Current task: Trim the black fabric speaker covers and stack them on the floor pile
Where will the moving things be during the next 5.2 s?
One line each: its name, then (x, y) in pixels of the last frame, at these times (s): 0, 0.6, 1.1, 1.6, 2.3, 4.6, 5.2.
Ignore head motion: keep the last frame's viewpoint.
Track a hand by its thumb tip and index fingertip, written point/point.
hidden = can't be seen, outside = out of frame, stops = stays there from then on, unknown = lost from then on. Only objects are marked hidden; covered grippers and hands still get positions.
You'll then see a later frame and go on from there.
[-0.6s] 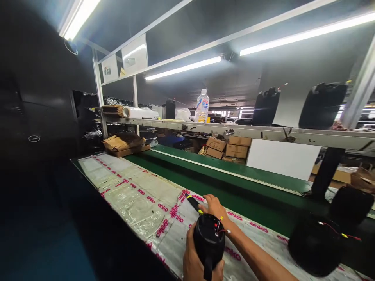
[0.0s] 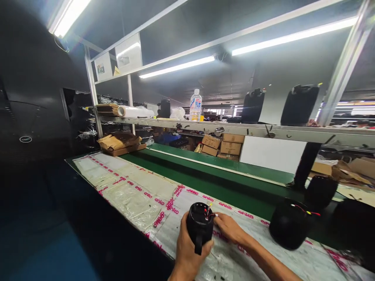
black fabric-covered speaker: (200, 225) (225, 231) (242, 238) (234, 252) (235, 252) hidden (237, 249)
black and yellow utility knife: (222, 222) (282, 267) (270, 247) (268, 228) (247, 255) (246, 247) (251, 256)
left hand: (207, 244)/(189, 212) (233, 234)/(216, 204) (250, 242)/(228, 209) (242, 229)/(227, 211) (242, 241)/(221, 219) unknown
right hand: (211, 217)/(212, 224) (276, 266)/(273, 269) (268, 236)/(258, 229) (271, 227)/(262, 225) (258, 267)/(253, 255) (257, 254)/(261, 255) (255, 255)/(248, 248)

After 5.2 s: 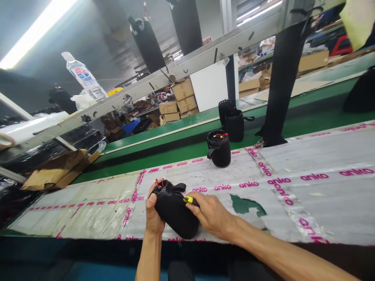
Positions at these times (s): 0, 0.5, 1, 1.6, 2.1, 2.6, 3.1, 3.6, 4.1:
black fabric-covered speaker: (176, 209) (175, 209) (178, 209) (179, 211) (181, 210) (188, 207) (188, 205) (188, 204) (189, 200)
black and yellow utility knife: (193, 201) (187, 201) (191, 200) (197, 195) (210, 196) (209, 196) (208, 197) (206, 198) (204, 195)
left hand: (154, 195)/(161, 181) (155, 194)/(161, 180) (163, 194)/(165, 181) (175, 209)/(176, 188) (189, 197)/(174, 184) (197, 202)/(183, 188) (194, 199)/(184, 191) (196, 203)/(185, 194) (195, 203)/(183, 195)
right hand: (188, 205)/(186, 201) (184, 206)/(186, 203) (190, 206)/(193, 203) (193, 197)/(194, 201) (205, 202)/(204, 200) (209, 202)/(209, 200) (207, 201)/(210, 202) (206, 202)/(210, 203) (205, 200)/(208, 200)

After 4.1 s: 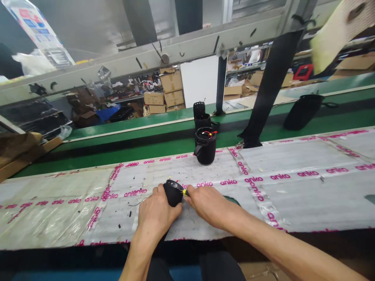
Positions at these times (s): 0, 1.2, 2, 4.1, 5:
black fabric-covered speaker: (171, 199) (176, 200) (178, 200) (177, 197) (158, 205)
black and yellow utility knife: (187, 193) (198, 199) (195, 198) (205, 189) (171, 191)
left hand: (177, 202)/(165, 193) (181, 206)/(168, 183) (184, 206)/(170, 188) (184, 192)/(170, 176) (160, 203)/(136, 182)
right hand: (188, 198)/(190, 198) (197, 203)/(200, 205) (195, 202)/(198, 203) (203, 195)/(203, 192) (170, 196)/(161, 182)

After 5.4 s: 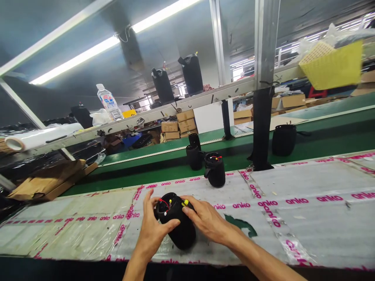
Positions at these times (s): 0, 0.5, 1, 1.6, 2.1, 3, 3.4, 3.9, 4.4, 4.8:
black fabric-covered speaker: (176, 221) (176, 217) (178, 216) (178, 216) (179, 215) (178, 214) (170, 213) (170, 212) (135, 189) (135, 190)
black and yellow utility knife: (189, 205) (189, 213) (190, 214) (190, 214) (190, 212) (196, 215) (191, 216) (181, 209) (207, 210) (208, 211)
left hand: (176, 217)/(160, 195) (178, 210)/(163, 193) (180, 209)/(164, 191) (182, 210)/(167, 194) (184, 208)/(168, 192) (174, 203)/(165, 191) (170, 205)/(160, 191) (172, 206)/(157, 189) (141, 180)/(120, 177) (143, 181)/(122, 174)
right hand: (186, 209)/(179, 200) (189, 218)/(190, 216) (190, 218)/(192, 216) (198, 218)/(194, 216) (200, 216)/(195, 215) (201, 221)/(197, 215) (192, 219)/(191, 213) (186, 213)/(185, 211) (207, 213)/(204, 206) (209, 215)/(203, 208)

